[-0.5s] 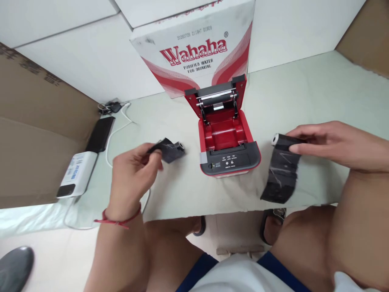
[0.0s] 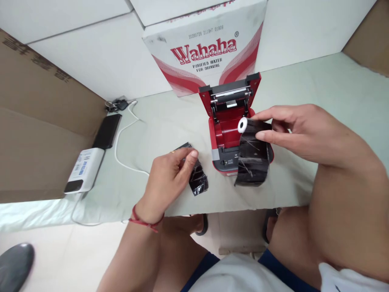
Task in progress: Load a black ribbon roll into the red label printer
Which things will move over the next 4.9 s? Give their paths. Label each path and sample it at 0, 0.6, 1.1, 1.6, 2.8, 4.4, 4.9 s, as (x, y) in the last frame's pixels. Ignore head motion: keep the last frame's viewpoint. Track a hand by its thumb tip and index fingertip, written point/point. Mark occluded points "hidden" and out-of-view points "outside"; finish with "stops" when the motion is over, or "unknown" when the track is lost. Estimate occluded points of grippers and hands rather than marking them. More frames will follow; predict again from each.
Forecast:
narrow black ribbon roll: (192, 165) (183, 151) (183, 151) (183, 151) (183, 151) (183, 151) (187, 158)
wide black ribbon roll: (255, 138) (235, 136) (234, 140) (234, 142) (244, 155) (235, 139) (269, 141)
red label printer with black hinged lid: (234, 123) (234, 123) (234, 123) hidden (238, 135) (233, 124) (235, 123)
left hand: (200, 151)/(200, 160) (223, 174)/(239, 168) (234, 178)/(244, 171) (233, 178)/(244, 173) (213, 149)/(224, 138) (219, 156)/(209, 127) (186, 148)/(179, 139)
right hand: (255, 135)/(246, 124) (236, 129)/(225, 125) (261, 89)/(257, 99) unknown

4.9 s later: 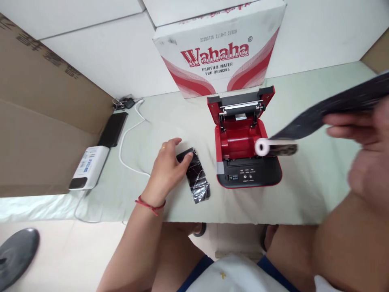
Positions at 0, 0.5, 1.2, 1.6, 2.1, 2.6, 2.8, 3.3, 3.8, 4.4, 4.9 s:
narrow black ribbon roll: (191, 164) (190, 162) (209, 148) (243, 148) (242, 150) (237, 152) (236, 153) (238, 154) hidden hidden hidden
wide black ribbon roll: (276, 154) (301, 154) (298, 164) (286, 186) stops
red label printer with black hinged lid: (244, 139) (244, 139) (244, 139) (244, 139) (244, 139) (244, 139) (244, 139) (243, 139) (244, 149) stops
left hand: (190, 153)/(183, 143) (188, 158)/(187, 153) (207, 151)/(204, 136) (248, 152)/(246, 137) (248, 175)/(249, 150) (223, 185)/(251, 177) (239, 192)/(252, 184) (243, 198)/(258, 190) (230, 193)/(236, 164) (206, 164)/(221, 151) (222, 170)/(215, 135)

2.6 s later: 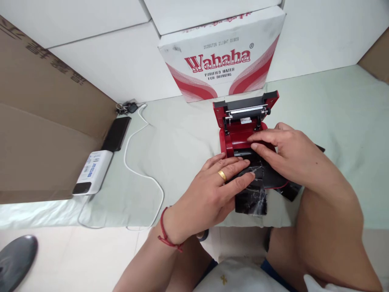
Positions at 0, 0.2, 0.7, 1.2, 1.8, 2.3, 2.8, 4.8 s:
narrow black ribbon roll: (243, 154) (244, 156) (245, 157) hidden hidden hidden (245, 153) (189, 165)
wide black ribbon roll: (291, 191) (291, 191) (291, 191) (291, 191) (291, 191) (291, 191) (291, 191) (283, 177)
red label printer with black hinged lid: (248, 138) (248, 138) (250, 143) (250, 152) (250, 153) (247, 152) (246, 144) (246, 140)
left hand: (230, 188)/(258, 179) (246, 194)/(259, 186) (251, 200)/(266, 192) (240, 195)/(245, 167) (212, 166)/(227, 154) (228, 172)/(219, 138) (227, 168)/(216, 141) (206, 187)/(229, 177)
right hand: (254, 142)/(244, 143) (268, 124)/(259, 127) (279, 115)/(269, 99) (283, 156)/(264, 151) (291, 155)/(264, 152) (270, 169)/(252, 161) (268, 166)/(253, 170) (300, 183)/(284, 164)

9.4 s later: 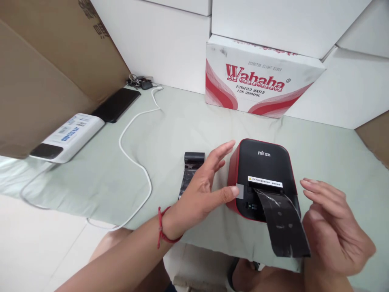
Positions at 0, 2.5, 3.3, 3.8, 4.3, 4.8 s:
narrow black ribbon roll: (194, 164) (267, 171) (270, 184) (258, 183) hidden hidden
left hand: (245, 191)/(239, 145) (264, 172)/(267, 171) (255, 180)/(280, 187) (270, 239)/(276, 234) (283, 257)/(287, 241) (243, 183)/(252, 178)

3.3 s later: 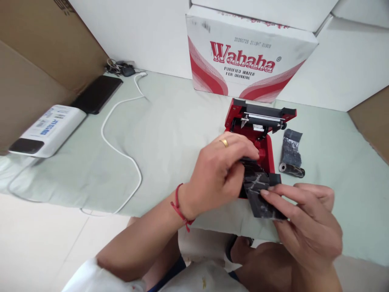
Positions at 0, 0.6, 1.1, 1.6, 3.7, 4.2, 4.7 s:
narrow black ribbon roll: (253, 167) (240, 167) hidden hidden (194, 146) (186, 145) (186, 148)
wide black ribbon roll: (292, 162) (292, 162) (292, 162) (292, 162) (297, 166) (295, 163) outside
red label printer with black hinged lid: (257, 146) (257, 146) (251, 161) (251, 163) (254, 148) stops
left hand: (238, 164)/(260, 169) (249, 216)/(256, 212) (258, 230)/(264, 217) (224, 167)/(236, 162) (186, 160)/(197, 163) (168, 161)/(188, 158) (195, 164)/(212, 153)
right hand: (275, 199)/(260, 195) (340, 148)/(327, 120) (305, 167)/(272, 161) (283, 176)/(266, 168) (294, 177)/(300, 166) (291, 176)/(295, 160) outside/(339, 181)

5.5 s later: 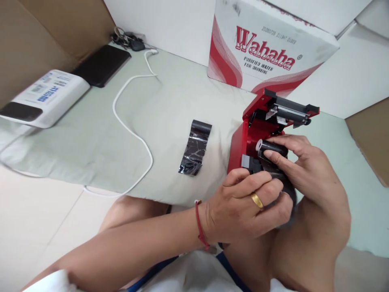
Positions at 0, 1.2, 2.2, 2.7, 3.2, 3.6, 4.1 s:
wide black ribbon roll: (271, 151) (260, 156) (281, 145) (281, 145) (281, 145) (281, 145) (262, 160)
red label printer with black hinged lid: (267, 140) (267, 140) (267, 152) (266, 153) (266, 154) (263, 153) (268, 142)
left hand: (279, 200)/(284, 202) (278, 200)/(283, 204) (241, 162)/(280, 139) (229, 153)/(267, 141) (243, 161)/(251, 128) (245, 164)/(238, 116) (245, 164)/(242, 119)
right hand: (263, 150)/(261, 140) (280, 138)/(275, 134) (309, 173)/(286, 159) (301, 174)/(281, 166) (283, 174)/(314, 152) (278, 164)/(318, 136) (280, 180)/(270, 178)

